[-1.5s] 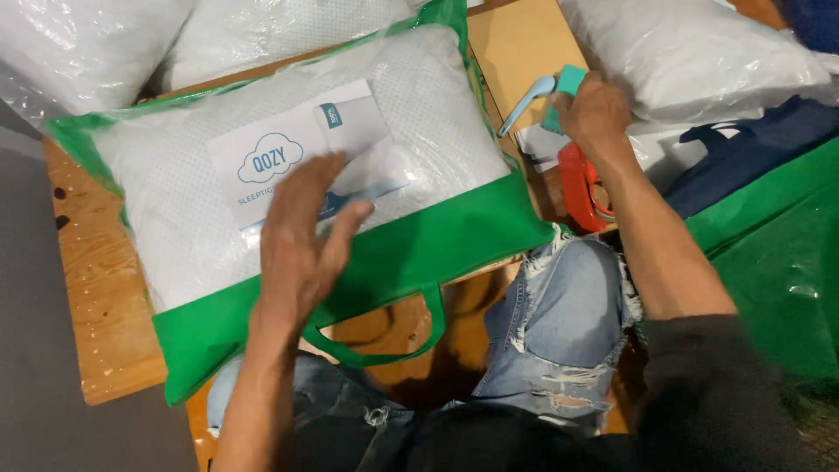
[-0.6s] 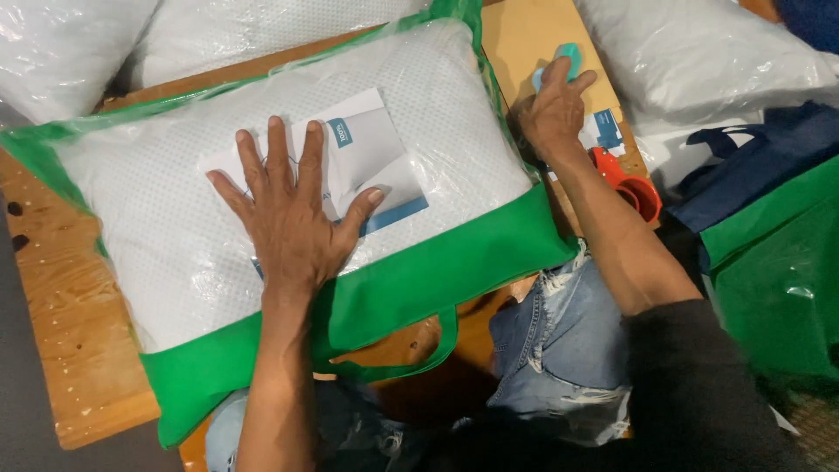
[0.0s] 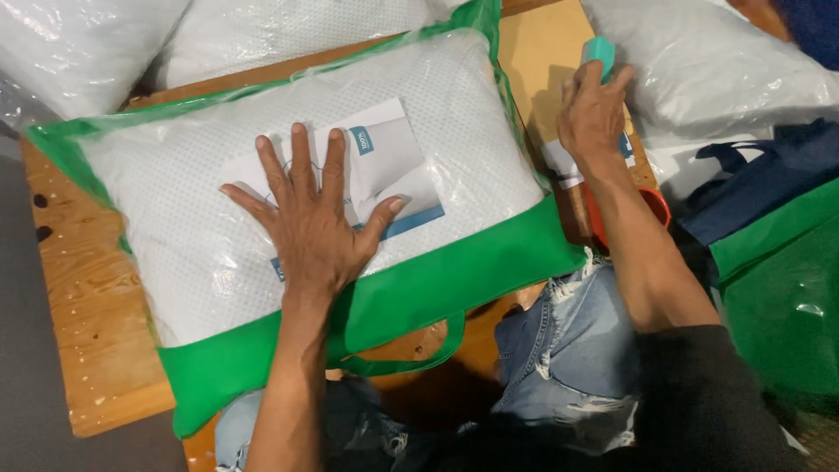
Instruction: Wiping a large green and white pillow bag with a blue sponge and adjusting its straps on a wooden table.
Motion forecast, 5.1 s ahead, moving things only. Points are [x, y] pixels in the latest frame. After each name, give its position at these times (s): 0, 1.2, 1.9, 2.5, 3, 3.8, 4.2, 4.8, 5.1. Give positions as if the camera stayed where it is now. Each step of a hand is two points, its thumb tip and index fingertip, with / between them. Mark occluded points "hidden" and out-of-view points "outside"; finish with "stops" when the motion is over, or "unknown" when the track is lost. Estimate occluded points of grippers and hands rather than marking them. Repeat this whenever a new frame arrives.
teal sponge with grey pad: [599, 58] outside outside [442, 48] [503, 23] [483, 66] [510, 14] [405, 93] [488, 73]
left hand: [399, 202]/[336, 133] [402, 212]/[335, 144] [403, 208]/[331, 141] [403, 210]/[314, 143] [402, 208]/[311, 142] [398, 201]/[309, 139] [394, 204]/[303, 139] [366, 209]/[280, 142] [379, 202]/[308, 139]
right hand: [572, 90]/[582, 78] [486, 31]/outside outside [452, 78]/[443, 40] [501, 62]/[508, 16] [499, 85]/[483, 50] [498, 40]/outside [409, 132]/[420, 87] [492, 92]/[500, 85]

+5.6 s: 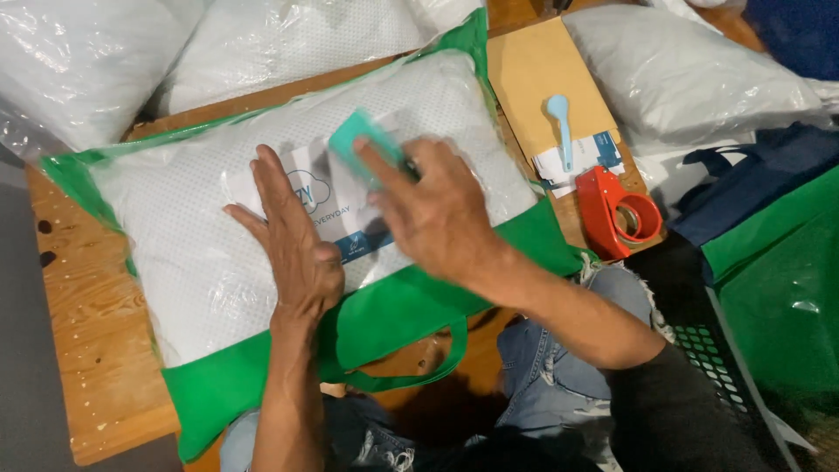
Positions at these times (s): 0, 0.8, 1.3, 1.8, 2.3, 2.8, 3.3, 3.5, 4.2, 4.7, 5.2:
teal sponge with grey pad: [366, 146] [498, 92] [500, 134] [525, 119] [441, 158] [504, 153] [498, 134] [491, 150] [400, 196] [495, 161] [528, 145]
green and white pillow bag: [321, 226] [327, 225] [322, 226] [320, 228] [327, 231] [322, 226] [311, 202] [302, 196] [303, 197] [312, 199] [318, 200]
left hand: [325, 253]/[264, 160] [352, 235]/[287, 152] [376, 221]/[310, 153] [376, 218]/[313, 152] [315, 262]/[268, 153] [394, 235]/[306, 164] [380, 207]/[285, 142] [371, 205]/[276, 136] [352, 221]/[290, 143] [385, 226]/[298, 142] [382, 229]/[294, 145]
right hand: [397, 180]/[384, 130] [483, 132]/[496, 90] [487, 161]/[491, 129] [524, 140]/[526, 118] [442, 194]/[459, 142] [498, 178]/[504, 144] [505, 151]/[502, 128] [505, 158]/[498, 136] [406, 226]/[398, 193] [500, 177]/[511, 149] [518, 165]/[533, 133]

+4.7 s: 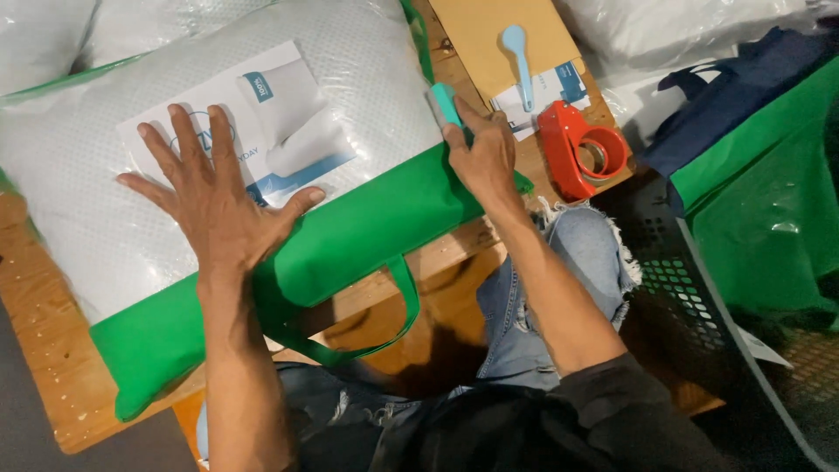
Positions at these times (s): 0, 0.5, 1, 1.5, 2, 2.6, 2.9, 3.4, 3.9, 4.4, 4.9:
teal sponge with grey pad: [446, 109] [479, 87] [464, 64] [306, 197] [310, 249] [315, 250] [311, 254] [399, 145] [446, 115] [460, 123] [292, 236]
left hand: [326, 190]/[212, 107] [322, 194]/[207, 110] [320, 195]/[217, 114] [259, 207]/[223, 132] [306, 182]/[219, 126] [253, 176]/[198, 145] [237, 173]/[185, 140] [264, 179]/[222, 131] [306, 194]/[225, 133] [309, 194]/[224, 134] [256, 193]/[218, 132]
right hand: [452, 126]/[462, 93] [471, 110]/[484, 73] [448, 101]/[475, 48] [346, 219]/[322, 180] [340, 220]/[311, 197] [340, 242]/[324, 208] [333, 258]/[320, 235] [386, 167]/[393, 128] [452, 129]/[465, 84] [474, 126]/[467, 108] [319, 251]/[328, 198]

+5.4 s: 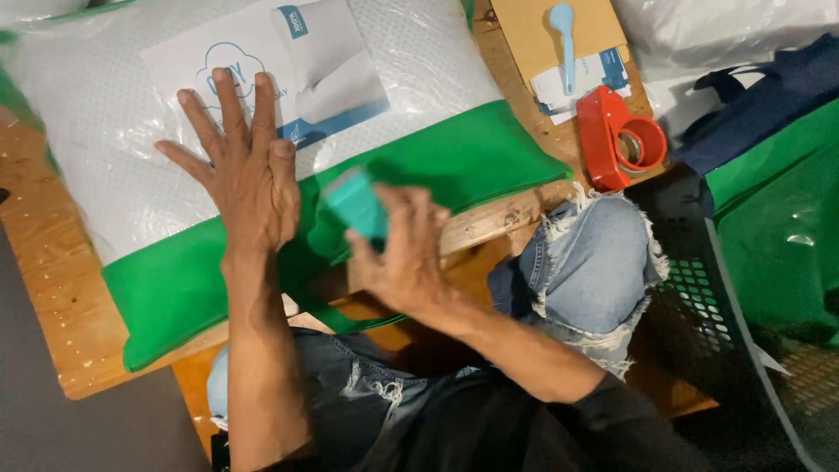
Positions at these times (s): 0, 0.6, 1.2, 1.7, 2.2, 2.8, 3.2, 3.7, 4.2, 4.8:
teal sponge with grey pad: [357, 206] [421, 189] [453, 138] [509, 104] [498, 71] [545, 131] [496, 160] [364, 237] [311, 198] [118, 289]
green and white pillow bag: [269, 118] [269, 123] [279, 127] [274, 127] [277, 133] [272, 136] [274, 129] [280, 141] [293, 160] [294, 148]
left hand: [285, 140]/[261, 77] [371, 156]/[290, 75] [418, 157]/[326, 77] [419, 158]/[335, 89] [421, 160]/[340, 93] [416, 155]/[339, 90] [392, 144]/[336, 87] [284, 171]/[259, 122] [370, 200]/[278, 186] [153, 279]/[88, 306]
right hand: [367, 225]/[398, 184] [420, 205]/[454, 171] [455, 161]/[494, 120] [519, 121]/[541, 84] [512, 86]/[514, 67] [529, 166]/[563, 118] [479, 191]/[503, 148] [371, 262]/[371, 217] [383, 199]/[342, 167] [366, 93]/[351, 52]

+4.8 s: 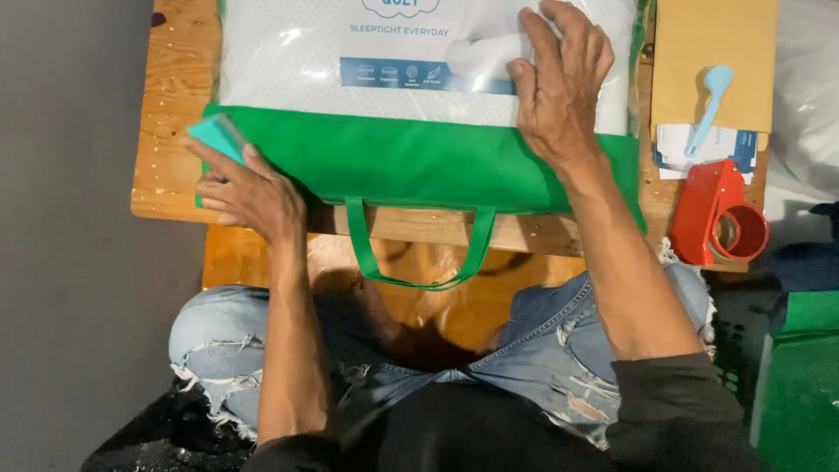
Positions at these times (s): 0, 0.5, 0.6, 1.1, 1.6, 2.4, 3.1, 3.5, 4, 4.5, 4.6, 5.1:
teal sponge with grey pad: [220, 139] [218, 104] [204, 136] [435, 131] [333, 164] [449, 72] [214, 73] [221, 92] [446, 45] [200, 19] outside outside
left hand: [250, 145]/[192, 141] [221, 121]/[176, 96] [200, 136]/[168, 121] [431, 149]/[404, 111] [333, 179]/[273, 165] [455, 100]/[431, 48] [223, 76]/[199, 72] [223, 99]/[206, 87] [449, 75]/[433, 12] [236, 32]/[197, 5] [325, 10]/outside [249, 15]/outside
right hand: [519, 62]/[526, 18] [523, 63]/[527, 22] [523, 63]/[526, 22] [528, 65]/[531, 24] [527, 64]/[530, 24] [528, 64]/[524, 26] [539, 57]/[612, 6] [583, 85]/[660, 63] [550, 75]/[572, 27] stops

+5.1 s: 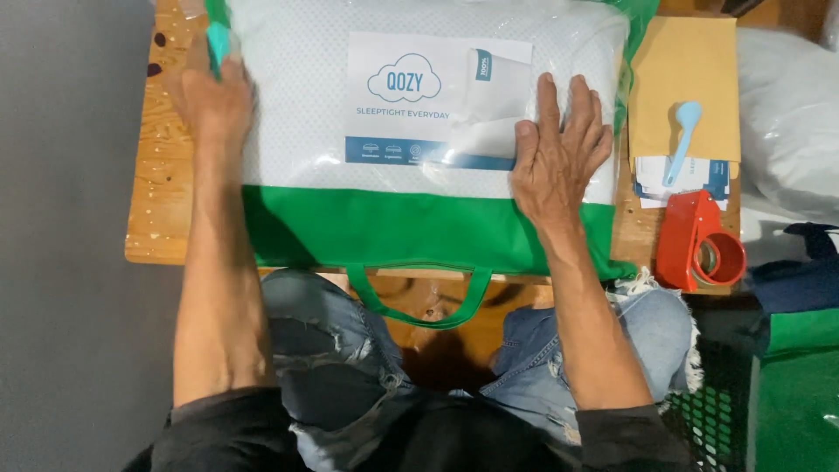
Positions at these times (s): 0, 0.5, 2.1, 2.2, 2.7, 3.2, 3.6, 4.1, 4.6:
teal sponge with grey pad: [220, 46] [478, 26] hidden outside [352, 4] [224, 24] [221, 170] [200, 307] [221, 178]
left hand: [243, 64]/[212, 29] [454, 47]/outside unknown

